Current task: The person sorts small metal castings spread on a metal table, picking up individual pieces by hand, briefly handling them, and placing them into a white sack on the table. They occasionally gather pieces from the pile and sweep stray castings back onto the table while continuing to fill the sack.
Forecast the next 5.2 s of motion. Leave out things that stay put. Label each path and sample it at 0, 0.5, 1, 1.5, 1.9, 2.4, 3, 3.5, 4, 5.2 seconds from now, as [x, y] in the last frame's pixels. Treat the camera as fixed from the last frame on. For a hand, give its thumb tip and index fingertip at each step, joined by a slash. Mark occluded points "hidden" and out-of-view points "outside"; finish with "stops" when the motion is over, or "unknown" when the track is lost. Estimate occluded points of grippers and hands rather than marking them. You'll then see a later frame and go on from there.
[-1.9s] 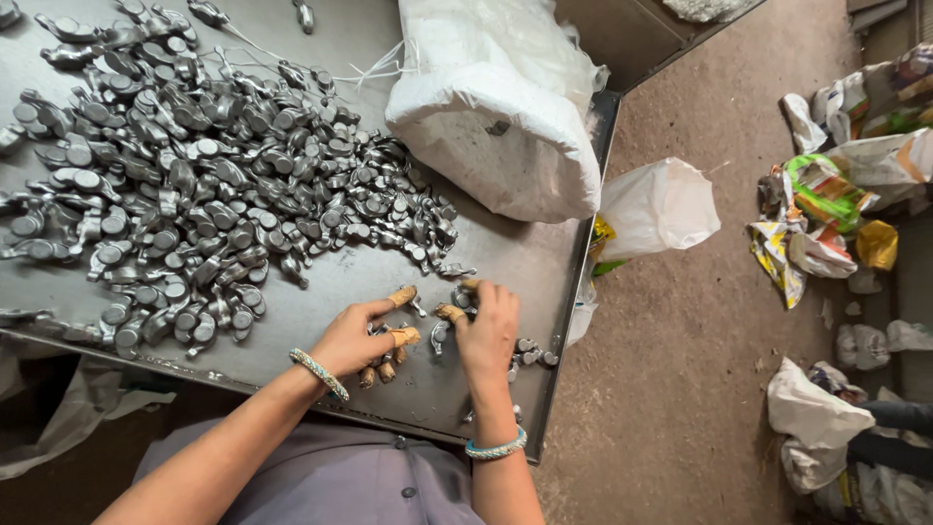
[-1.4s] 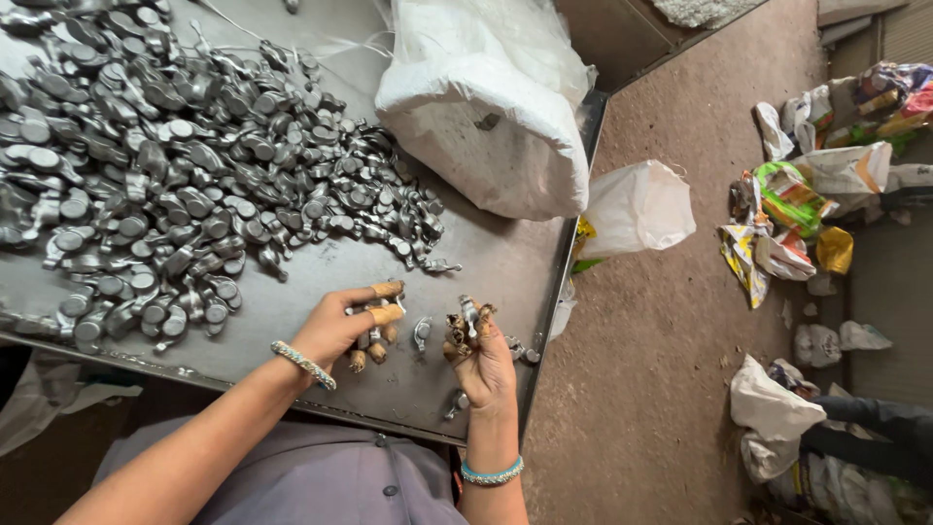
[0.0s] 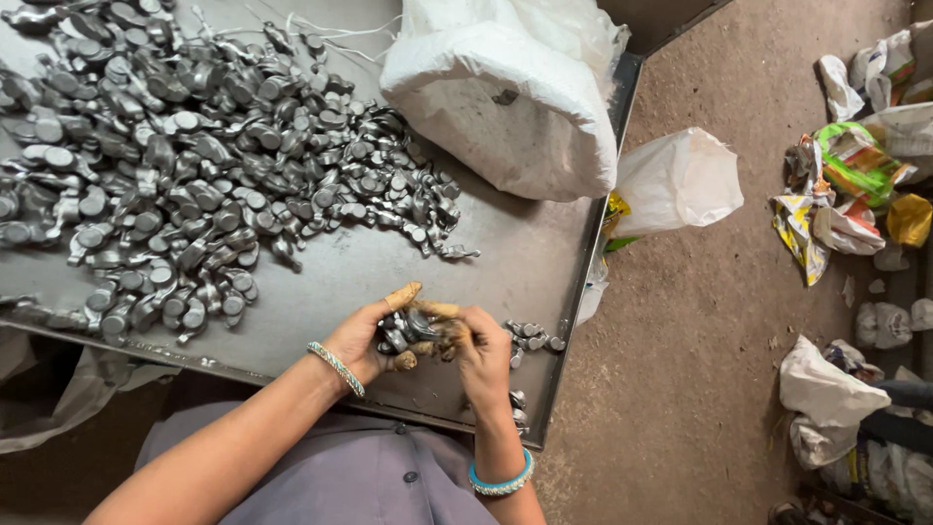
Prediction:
handful of metal castings: [405, 330] [496, 90] hidden hidden hidden hidden hidden hidden hidden hidden
small metal casting: hidden hidden hidden hidden hidden hidden [458, 273] [439, 317] [432, 342] hidden
cluster of metal castings: hidden hidden hidden hidden hidden hidden [443, 226] [425, 299] [417, 284] [417, 284]
left hand: [408, 287]/[430, 307] [468, 73]/[497, 80] [429, 316]/[424, 267] [411, 340]/[406, 319] [411, 331]/[405, 318] [406, 269]/[421, 293] [446, 190]/[455, 183] [419, 281]/[429, 264] [417, 334]/[412, 333] [391, 321]/[385, 294]
right hand: [456, 319]/[444, 309] [429, 326]/[454, 306] [446, 315]/[460, 302] [462, 333]/[475, 311] [461, 332]/[465, 308] [438, 303]/[449, 282] [455, 277]/[465, 259] [462, 329]/[464, 311] [449, 335]/[444, 328] [452, 334]/[465, 309]

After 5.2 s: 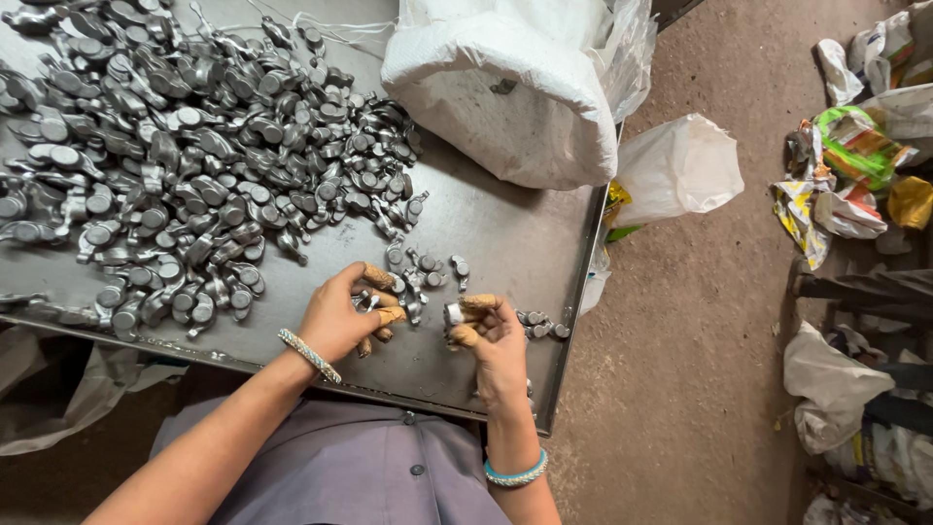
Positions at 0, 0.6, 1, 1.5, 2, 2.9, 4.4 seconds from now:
handful of metal castings: [367, 303] [386, 335] [368, 323] [385, 318] [380, 336] [383, 318] [378, 317]
small metal casting: hidden hidden [429, 305] [465, 329] hidden hidden hidden
left hand: [396, 313]/[389, 286] [406, 296]/[420, 305] [388, 291]/[400, 282] [408, 311]/[414, 284] [392, 292]/[411, 300] [423, 338]/[418, 316] [387, 277]/[410, 290]
right hand: [457, 325]/[469, 300] [469, 318]/[458, 308] [422, 317]/[451, 289] [472, 339]/[471, 311] [435, 318]/[432, 292] [460, 331]/[472, 306] [468, 315]/[474, 295]

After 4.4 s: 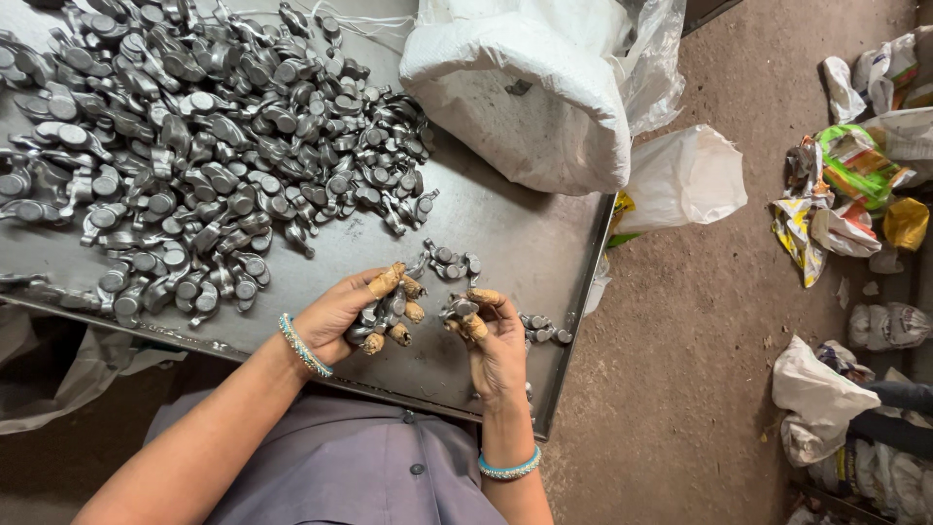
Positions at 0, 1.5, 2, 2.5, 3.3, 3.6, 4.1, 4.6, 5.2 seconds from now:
handful of metal castings: [380, 314] [393, 338] [525, 58] hidden hidden hidden hidden hidden hidden
small metal casting: hidden hidden hidden [430, 310] [445, 326] hidden hidden hidden hidden
small metal casting: hidden hidden hidden [443, 251] [443, 251] [447, 254] [473, 296] hidden hidden
small metal casting: hidden hidden hidden [471, 266] [471, 266] [471, 266] [471, 266] [471, 266] [453, 289]
handful of metal castings: hidden hidden hidden hidden hidden [389, 313] [384, 320] [406, 320] [403, 299]
left hand: [392, 273]/[413, 287] [406, 299]/[424, 306] [516, 30]/[533, 38] [503, 140]/[496, 130] [413, 289]/[426, 299] [410, 281]/[421, 304] [408, 294]/[420, 301] [417, 281]/[430, 311] [441, 312]/[428, 287]
right hand: [471, 316]/[477, 296] [435, 325]/[436, 306] [439, 296]/[448, 266] [430, 321]/[444, 306] [454, 338]/[457, 314] [445, 279]/[461, 251] [481, 303]/[477, 284] [466, 295]/[468, 281] [475, 292]/[479, 278]

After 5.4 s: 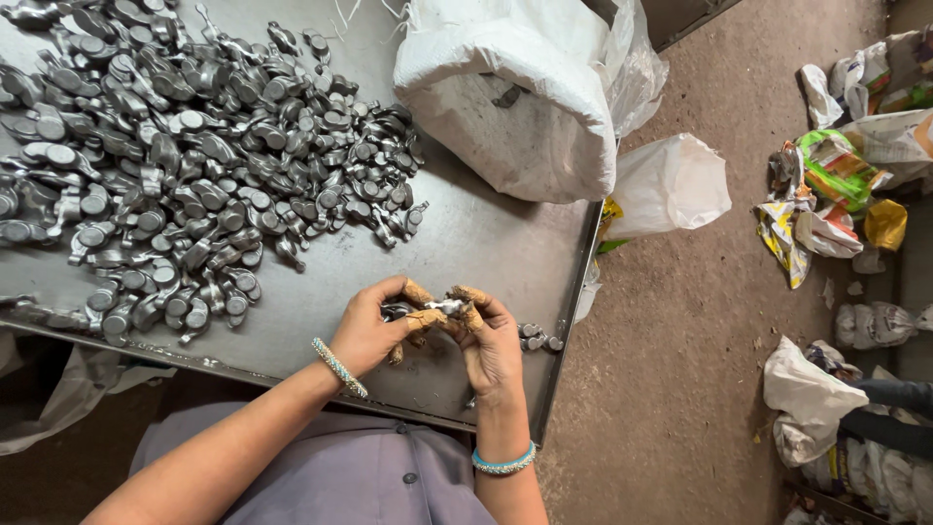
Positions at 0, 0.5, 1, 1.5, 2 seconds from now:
handful of metal castings: [397, 311] [416, 290] hidden hidden hidden
left hand: [430, 316]/[427, 304] [450, 286]/[443, 298] [482, 188]/[465, 126] outside [71, 280]/[37, 152]
right hand: [469, 309]/[465, 294] [482, 282]/[472, 285] [470, 181]/[477, 149] [97, 343]/[40, 305] [159, 344]/[122, 314]

